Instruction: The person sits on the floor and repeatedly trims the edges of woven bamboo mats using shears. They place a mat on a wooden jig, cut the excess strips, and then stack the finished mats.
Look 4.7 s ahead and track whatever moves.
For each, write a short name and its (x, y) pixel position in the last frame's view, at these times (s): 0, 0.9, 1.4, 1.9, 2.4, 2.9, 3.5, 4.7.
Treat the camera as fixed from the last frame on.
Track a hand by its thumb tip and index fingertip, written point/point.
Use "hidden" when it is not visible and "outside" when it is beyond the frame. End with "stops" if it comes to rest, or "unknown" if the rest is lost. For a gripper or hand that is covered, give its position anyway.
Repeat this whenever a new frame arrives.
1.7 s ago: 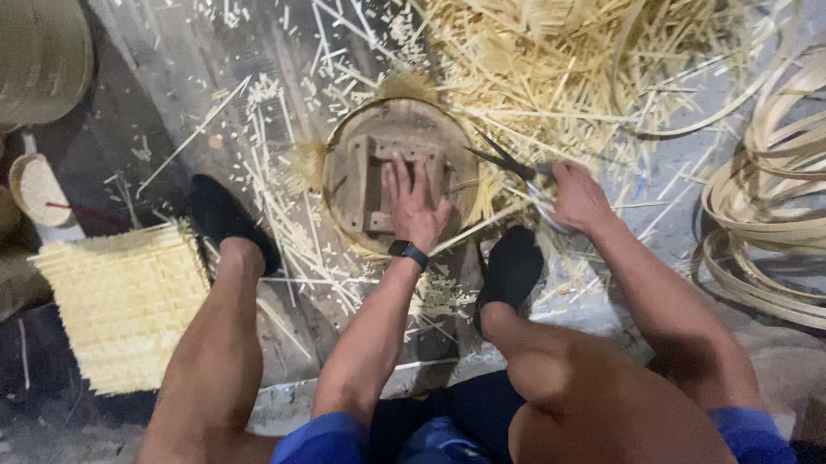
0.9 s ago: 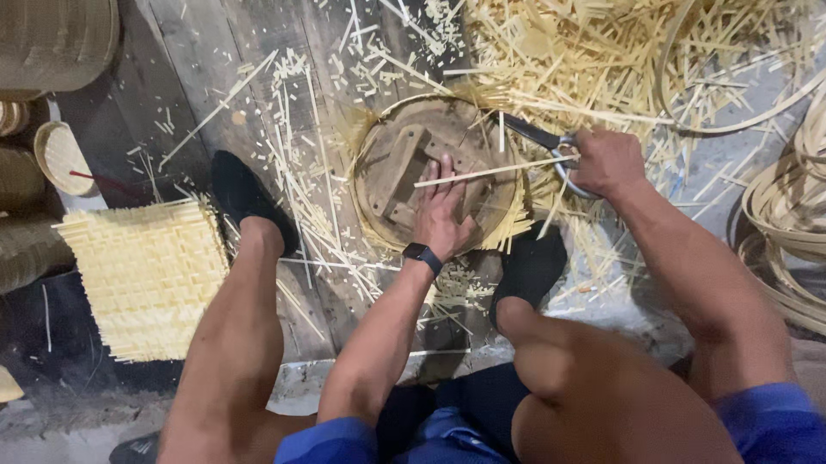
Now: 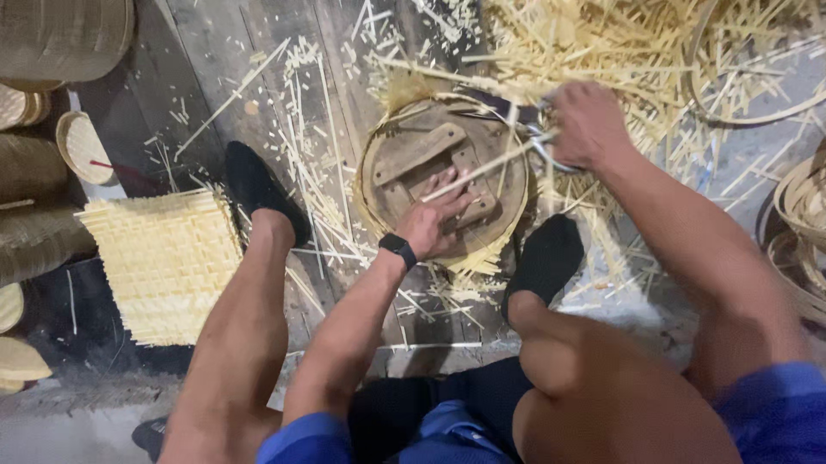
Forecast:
large shears with grey handles: (529, 120) (533, 126) (514, 126) (521, 128) (528, 124) (533, 136) (490, 120) (499, 112)
round wooden jig: (445, 178) (443, 186) (437, 180) (440, 181) (433, 184) (430, 192) (427, 186) (441, 183)
round woven bamboo tray: (445, 178) (443, 186) (437, 180) (440, 181) (433, 184) (430, 192) (427, 186) (441, 183)
left hand: (450, 237)/(477, 191) (477, 233)/(459, 183) (452, 247)/(457, 190) (492, 177)/(432, 143) (478, 218)/(452, 153) (462, 240)/(469, 176) (488, 190)/(436, 164) (454, 253)/(468, 201)
right hand: (552, 138)/(557, 102) (536, 138)/(539, 108) (542, 128)/(541, 105) (549, 143)/(560, 123) (545, 129)/(572, 128) (534, 133)/(548, 118) (527, 112)/(534, 100) (525, 117)/(544, 108)

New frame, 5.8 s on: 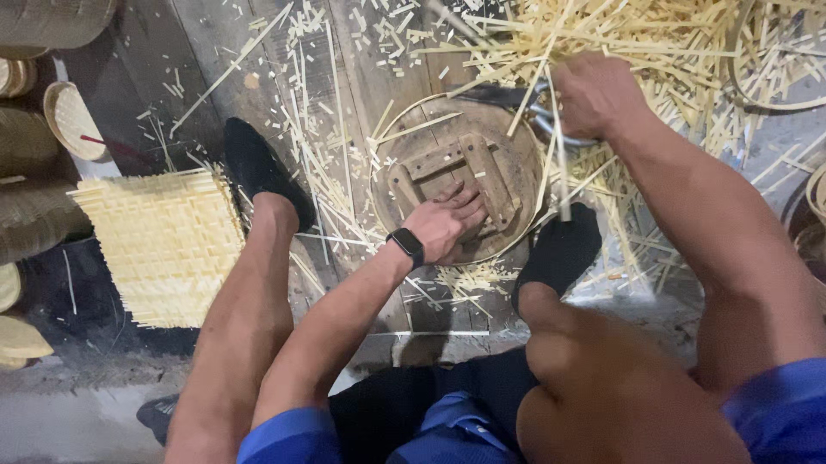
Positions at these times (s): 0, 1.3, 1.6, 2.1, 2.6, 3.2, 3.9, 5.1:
large shears with grey handles: (532, 103) (645, 73) stops
round wooden jig: (456, 178) (454, 182) (459, 178) (463, 153) (466, 139) (583, 207) (535, 168) (471, 132)
round woven bamboo tray: (456, 178) (454, 180) (459, 178) (463, 153) (422, 129) (424, 138) hidden hidden
square woven bamboo mat: (161, 246) (161, 246) (161, 246) (161, 246) (161, 246) (161, 246) (161, 246) (134, 272)
left hand: (457, 251)/(482, 206) (393, 130)/(382, 128) (381, 174)/(378, 178) (434, 233)/(433, 240) (425, 230)/(400, 216) (360, 179)/(359, 174) (331, 161)/(318, 116) (194, 224)/(199, 224)
right hand: (554, 112)/(572, 93) (538, 183)/(546, 169) (542, 187)/(546, 182) (542, 181)/(549, 184) (462, 194)/(473, 153) (666, 219)/(636, 198) (588, 150)/(557, 131) (527, 212)/(520, 215)

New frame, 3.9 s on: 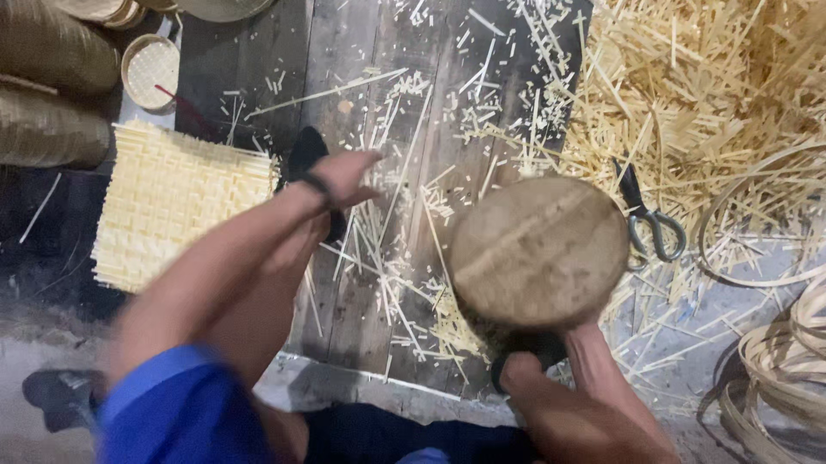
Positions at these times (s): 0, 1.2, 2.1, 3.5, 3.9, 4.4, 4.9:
round wooden jig: (539, 253) (487, 211) hidden hidden hidden hidden hidden
square woven bamboo mat: (181, 204) (162, 217) (486, 214) (461, 205) (442, 190) (465, 249) (465, 249)
thin bamboo hoop: (772, 214) (772, 214) (772, 214) (772, 214) (773, 178) (614, 202) (508, 345)
left hand: (375, 193)/(376, 154) (218, 204)/(221, 206) (410, 243)/(398, 228) (405, 226)/(392, 215) (388, 203)/(363, 187) (407, 118)/(450, 134) (401, 256)/(425, 269)
right hand: (586, 250)/(561, 230) (516, 290)/(507, 292) (539, 250)/(547, 242) (516, 249)/(533, 221) (683, 212)/(687, 210) (775, 308)/(757, 288) (583, 259)/(573, 264)

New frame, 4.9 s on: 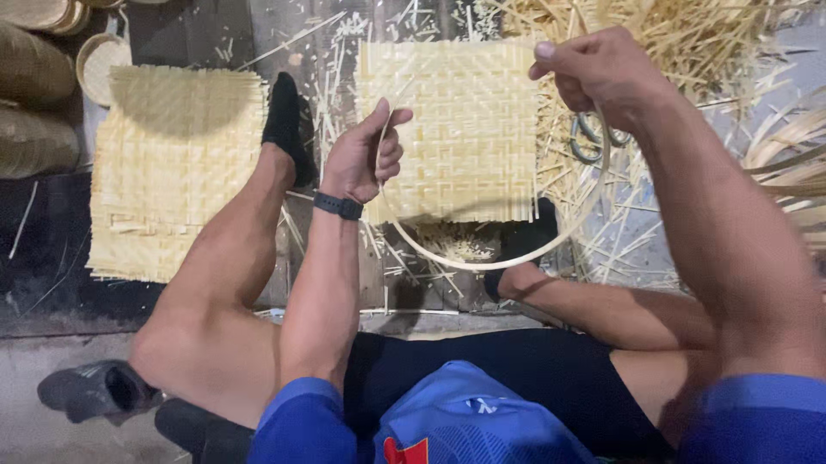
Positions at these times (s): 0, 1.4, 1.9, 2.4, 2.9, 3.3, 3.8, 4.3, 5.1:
square woven bamboo mat: (449, 131) (449, 131) (449, 131) (449, 131) (449, 131) (449, 131) (446, 108) (440, 111) (438, 120)
thin bamboo hoop: (494, 142) (440, 117) (443, 143) (447, 144) (447, 141) (449, 164) (445, 159) (437, 152) (433, 155)
left hand: (383, 105)/(408, 121) (334, 96)/(343, 105) (364, 133)/(358, 120) (373, 140)/(367, 134) (370, 142)/(365, 137) (433, 68)/(426, 52) (438, 46)/(434, 63) (432, 46)/(423, 63) (432, 45)/(417, 70)
right hand: (548, 51)/(542, 72) (526, 96)/(533, 87) (517, 125)/(523, 121) (520, 131)/(526, 128) (524, 131)/(529, 131) (409, 220)/(408, 180) (458, 61)/(462, 44) (494, 59)/(494, 82) (495, 63)/(495, 84)

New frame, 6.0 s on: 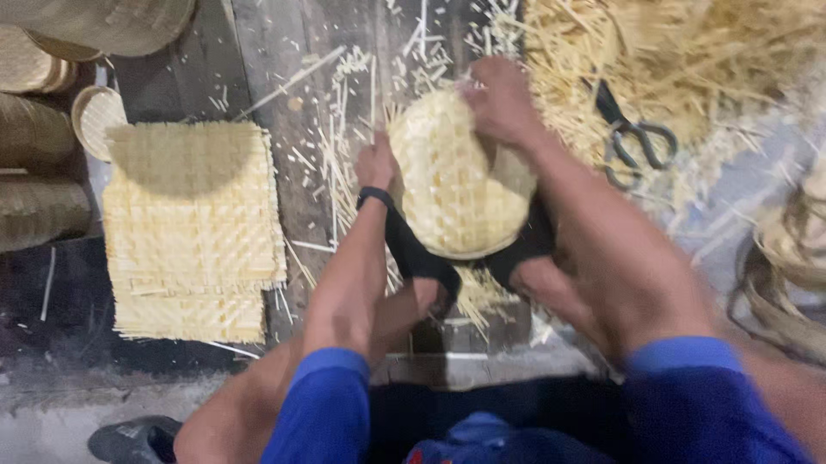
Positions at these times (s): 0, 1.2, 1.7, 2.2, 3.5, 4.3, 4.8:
large shears with grey handles: (625, 131) (625, 131) (625, 131) (633, 126) (572, 159) (561, 133) (562, 135)
round wooden jig: hidden (478, 151) (486, 166) (484, 178) (469, 165) stops
square woven bamboo mat: (458, 173) (480, 150) (489, 164) (489, 175) (474, 162) (476, 160) (469, 159)
thin bamboo hoop: (458, 175) (478, 151) (486, 166) (484, 178) (469, 165) stops
left hand: (380, 128)/(383, 154) (374, 138)/(383, 139) (465, 193)/(431, 148) (474, 171)/(443, 142) (510, 190)/(504, 130) (483, 217)/(515, 166) (511, 188)/(480, 150)
right hand: (455, 85)/(464, 65) (576, 115)/(557, 117) (484, 154)/(466, 111) (615, 133)/(631, 125) (575, 168)/(586, 162) (573, 148)/(584, 149) (572, 152)/(588, 151)

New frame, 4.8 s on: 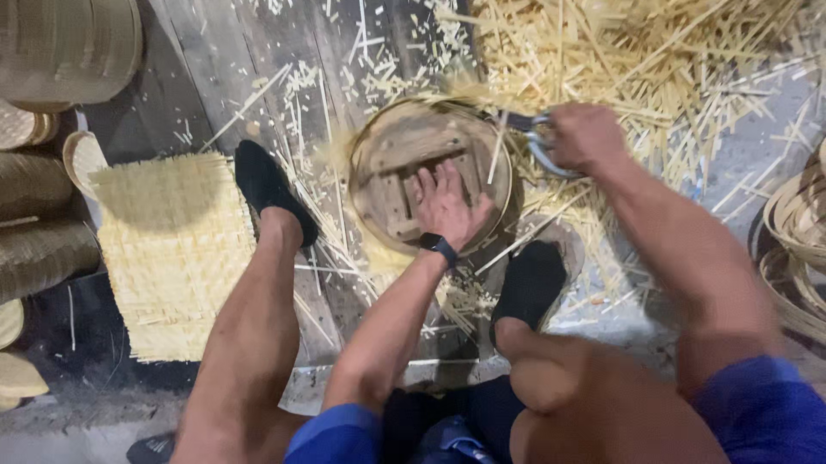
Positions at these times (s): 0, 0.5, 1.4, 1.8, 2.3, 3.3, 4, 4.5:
large shears with grey handles: (534, 128) (543, 126) (546, 126) (538, 134) (525, 132) (526, 146) (543, 130) (534, 130)
left hand: (483, 197)/(445, 161) (475, 230)/(459, 177) (486, 194)/(426, 143) (476, 222)/(447, 154) (462, 237)/(462, 169) (492, 183)/(432, 165) (493, 207)/(446, 166) (480, 238)/(455, 178)
right hand: (546, 146)/(567, 140) (545, 140)/(565, 123) (543, 139)/(570, 131) (543, 140)/(557, 128) (530, 142)/(558, 128) (525, 159)/(549, 139) (543, 143)/(572, 141) (540, 142)/(553, 129)

